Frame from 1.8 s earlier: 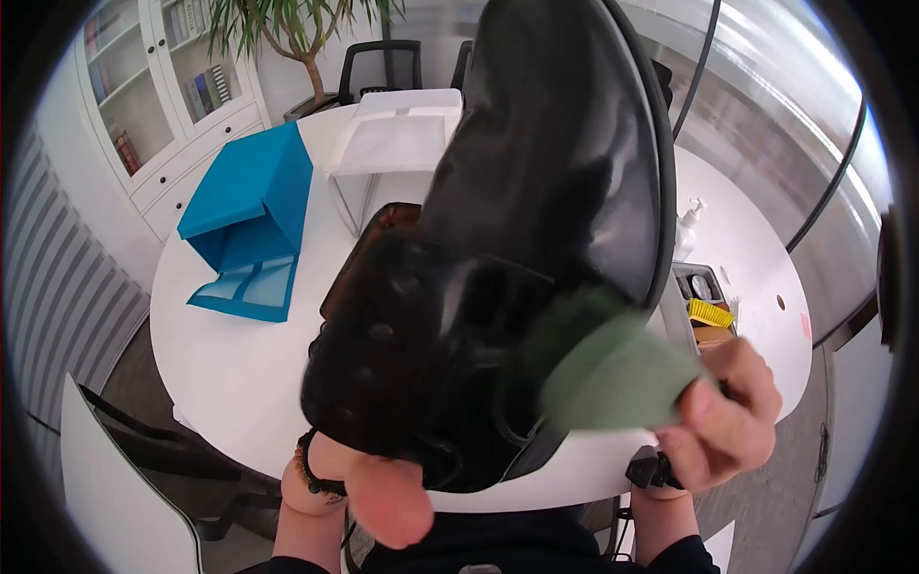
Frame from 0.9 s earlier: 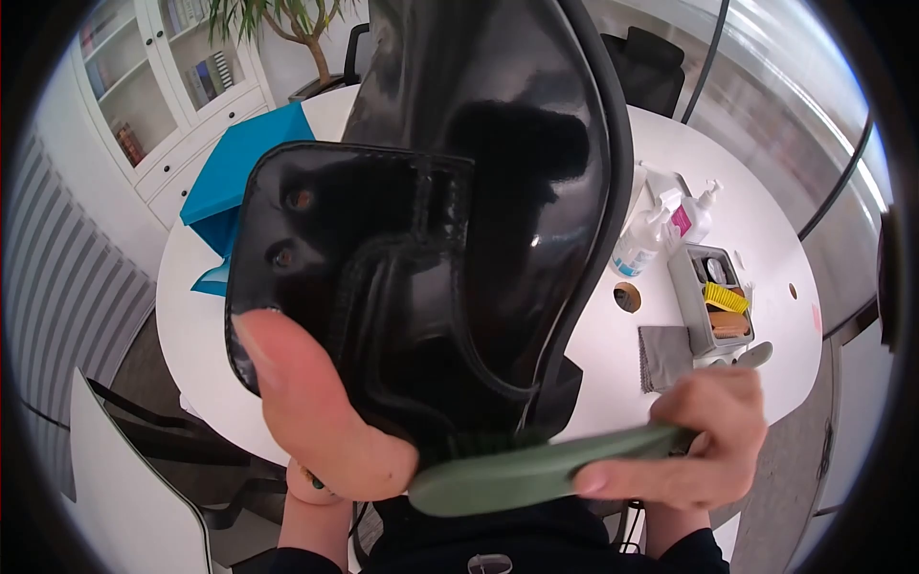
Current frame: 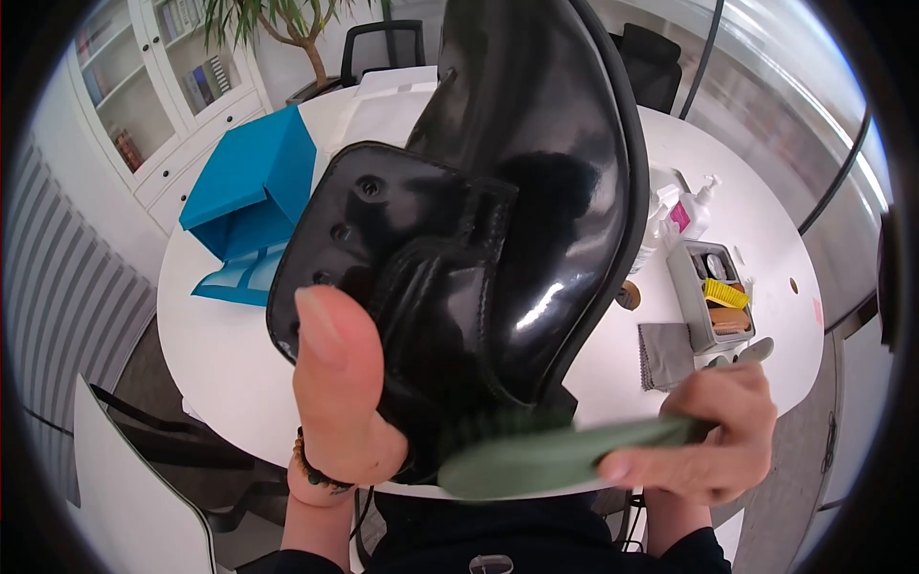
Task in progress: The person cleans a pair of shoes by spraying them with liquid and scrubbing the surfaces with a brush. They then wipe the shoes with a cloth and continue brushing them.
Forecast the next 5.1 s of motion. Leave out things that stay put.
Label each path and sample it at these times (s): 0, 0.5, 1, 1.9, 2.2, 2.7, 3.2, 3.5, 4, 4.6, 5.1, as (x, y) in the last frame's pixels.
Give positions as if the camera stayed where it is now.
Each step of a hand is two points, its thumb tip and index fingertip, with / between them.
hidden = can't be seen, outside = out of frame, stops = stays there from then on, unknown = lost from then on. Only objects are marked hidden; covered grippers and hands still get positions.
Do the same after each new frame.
black leather shoe: (481, 237) (473, 237) (521, 255) (492, 246) (489, 241) (582, 231) (535, 313) (525, 345) (538, 283) (555, 294) (561, 271)
green shoe brush: (574, 453) (563, 457) (581, 457) (595, 431) (638, 346) (659, 401) (638, 346) (610, 303) (602, 313) (633, 245) (619, 300)
left hand: (291, 329)/(423, 196) (361, 343)/(424, 213) (355, 346)/(405, 249) (380, 352)/(383, 237) (390, 369)/(381, 253) (538, 418)/(520, 291) (563, 449)/(565, 390) (563, 432)/(564, 374) (585, 395)/(574, 355) (584, 375)/(584, 347) (575, 379)/(580, 352)
right hand: (602, 496)/(604, 460) (594, 485)/(596, 445) (626, 481)/(619, 456) (642, 434)/(636, 404) (677, 441)/(663, 364) (687, 434)/(679, 396) (671, 377)/(656, 339) (656, 323)/(650, 274) (645, 344)/(621, 301) (665, 318)/(650, 256) (657, 341)/(641, 294)

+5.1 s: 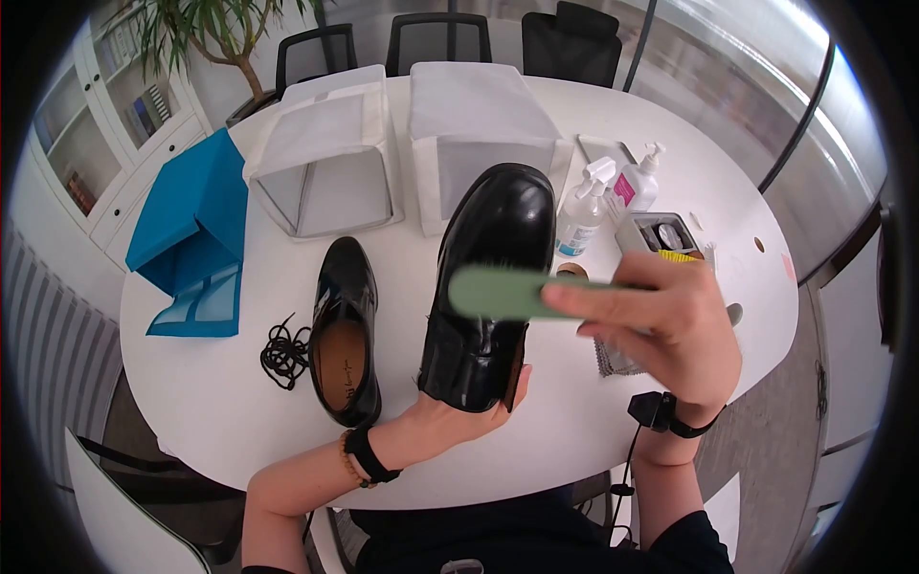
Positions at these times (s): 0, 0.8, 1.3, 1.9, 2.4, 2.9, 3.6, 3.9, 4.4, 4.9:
black leather shoe: (488, 265) (481, 261) (481, 282) (479, 257) (477, 280) (478, 266) (478, 262) (489, 259) (486, 272) (482, 285)
green shoe brush: (538, 296) (527, 298) (559, 220) (524, 291) (554, 225) (523, 305) (520, 302) (530, 298) (523, 286) (534, 250)
left hand: (518, 377)/(519, 348) (516, 366)/(507, 345) (516, 366)/(505, 351) (521, 374)/(505, 344) (525, 369)/(509, 333) stops
right hand: (592, 335)/(559, 288) (591, 338)/(550, 292) (611, 287)/(591, 213) (589, 329)/(554, 274) (591, 293)/(577, 231) (586, 323)/(552, 275) (576, 344)/(537, 300) (587, 338)/(551, 291) (580, 332)/(549, 281) (583, 306)/(563, 247)

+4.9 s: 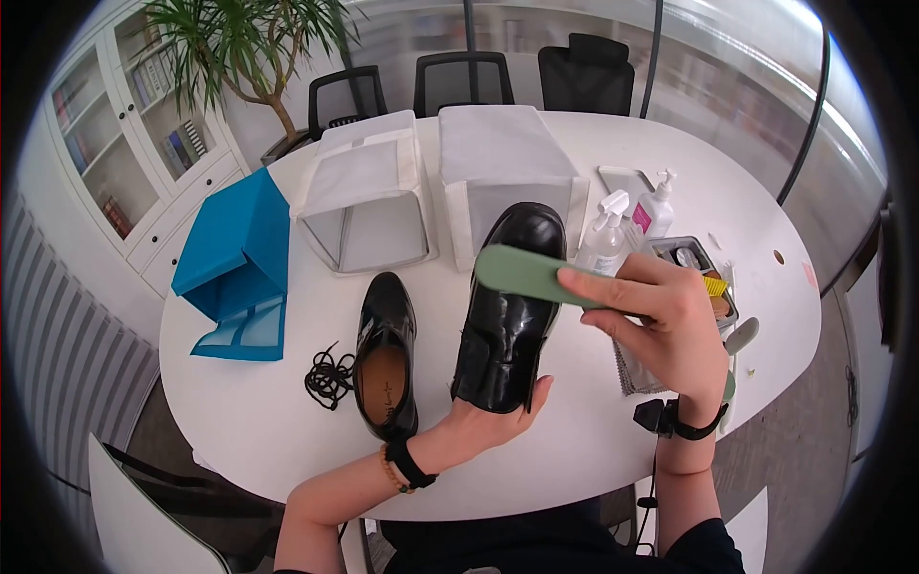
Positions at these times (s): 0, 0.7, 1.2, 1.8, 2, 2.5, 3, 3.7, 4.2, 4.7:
black leather shoe: (510, 313) (506, 276) (503, 307) (503, 278) (495, 315) (502, 288) (499, 304) (505, 278) (505, 276) (493, 307)
green shoe brush: (549, 278) (529, 305) (547, 272) (544, 308) (547, 292) (530, 317) (543, 274) (531, 308) (531, 306) (549, 285)
left hand: (546, 384)/(536, 356) (541, 379)/(530, 350) (542, 379)/(531, 351) (543, 373)/(524, 368) (543, 372)/(524, 369) (544, 374)/(524, 373) (544, 374)/(523, 371) stops
right hand: (593, 325)/(571, 275) (587, 343)/(545, 302) (598, 322)/(565, 275) (602, 340)/(563, 302) (606, 329)/(572, 284) (589, 351)/(546, 321) (597, 318)/(562, 270) (589, 323)/(554, 282) (589, 344)/(547, 301) (605, 323)/(570, 272)

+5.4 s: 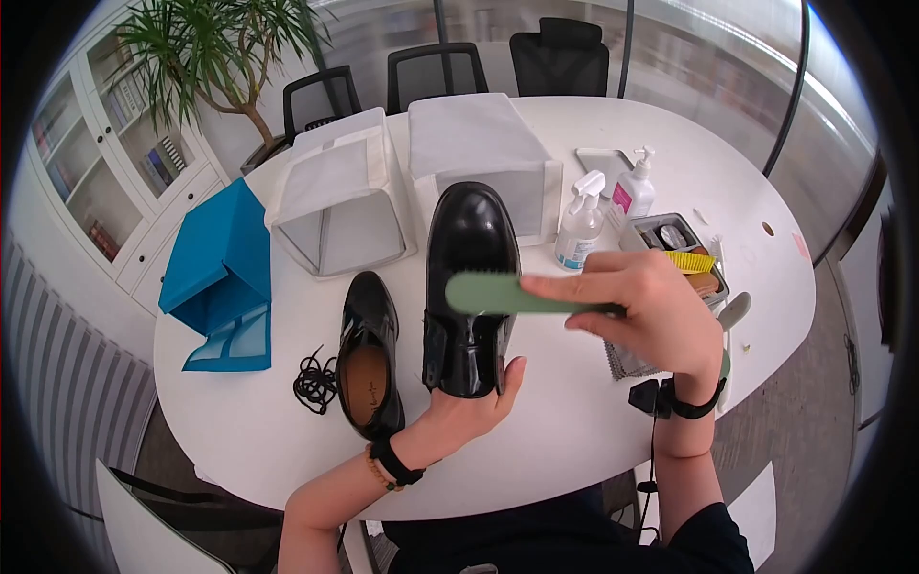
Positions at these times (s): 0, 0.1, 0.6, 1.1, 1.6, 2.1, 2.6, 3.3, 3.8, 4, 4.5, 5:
black leather shoe: (471, 268) (472, 273) (474, 290) (468, 309) (472, 290) (471, 282) (472, 289) (471, 268) (473, 290) (469, 282) (472, 305) (474, 292)
green shoe brush: (517, 294) (513, 301) (521, 249) (515, 283) (526, 245) (520, 309) (522, 246) (514, 292) (531, 234) (513, 309) (515, 279) (517, 253)
right hand: (581, 315)/(536, 266) (580, 334)/(527, 293) (585, 301)/(543, 246) (585, 313)/(535, 267) (581, 292)/(547, 234) (580, 313)/(533, 270) (577, 302)/(536, 252) (575, 323)/(534, 275) (583, 282)/(555, 219) (572, 336)/(526, 293) (572, 323)/(532, 279) (568, 298)/(540, 240)

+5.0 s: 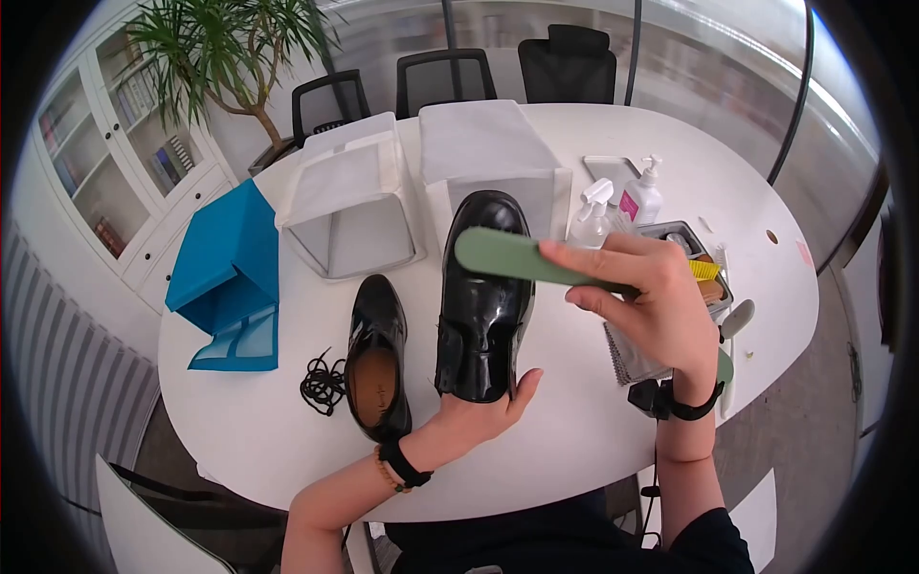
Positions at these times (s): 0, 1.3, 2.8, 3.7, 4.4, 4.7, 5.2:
black leather shoe: (484, 297) (475, 303) (378, 321) (393, 314) (388, 310) (396, 314) (399, 315)
green shoe brush: (530, 258) (540, 270) (508, 386) (516, 382) (519, 355) (524, 373) (518, 382)
left hand: (538, 373)/(517, 337) (514, 358)/(504, 323) (251, 354)/(355, 300) (289, 338)/(393, 296) (295, 386)/(392, 322) (227, 416)/(340, 328) (225, 457)/(313, 332)
right hand: (578, 303)/(552, 246) (582, 302)/(555, 253) (564, 424)/(538, 353) (567, 418)/(544, 351) (563, 395)/(551, 323) (563, 414)/(552, 342) (560, 417)/(552, 347)

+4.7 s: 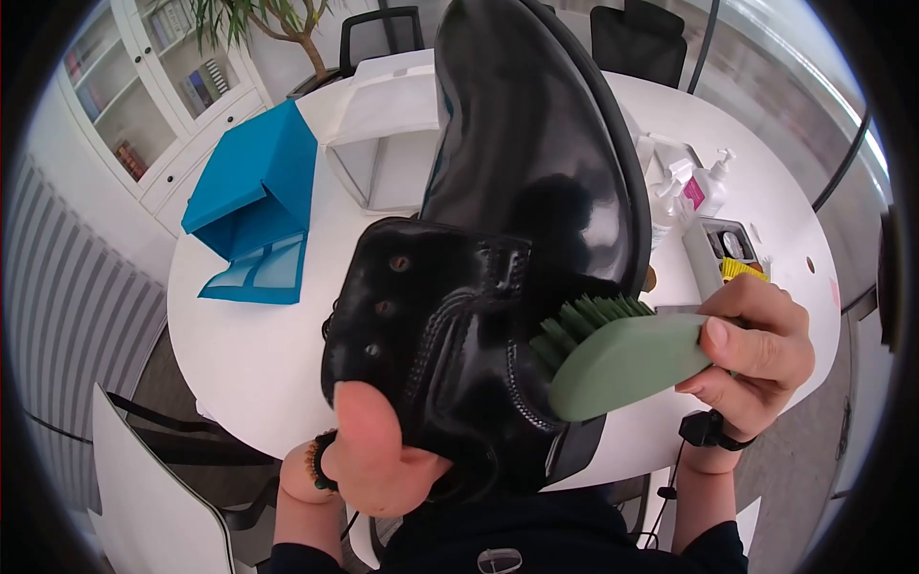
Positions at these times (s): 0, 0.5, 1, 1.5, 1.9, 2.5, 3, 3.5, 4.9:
black leather shoe: (495, 258) (498, 260) (503, 254) (515, 235) (521, 234) (513, 234) (507, 235) (504, 229) (493, 260)
green shoe brush: (642, 357) (637, 367) (640, 375) (646, 396) (643, 398) (638, 398) (636, 392) (632, 378) (642, 369)
left hand: (239, 383)/(403, 267) (234, 441)/(366, 268) (402, 445)/(461, 276) (512, 540)/(567, 402) (527, 534)/(574, 439) (530, 529)/(580, 402) (481, 503)/(545, 345) (451, 459)/(515, 309) (227, 414)/(345, 289)
right hand: (669, 410)/(690, 326) (670, 413)/(691, 332) (667, 415)/(690, 346) (677, 406)/(686, 374) (681, 408)/(684, 378) (677, 410)/(681, 377) (663, 417)/(677, 368) (655, 413)/(672, 358) (663, 413)/(690, 335)

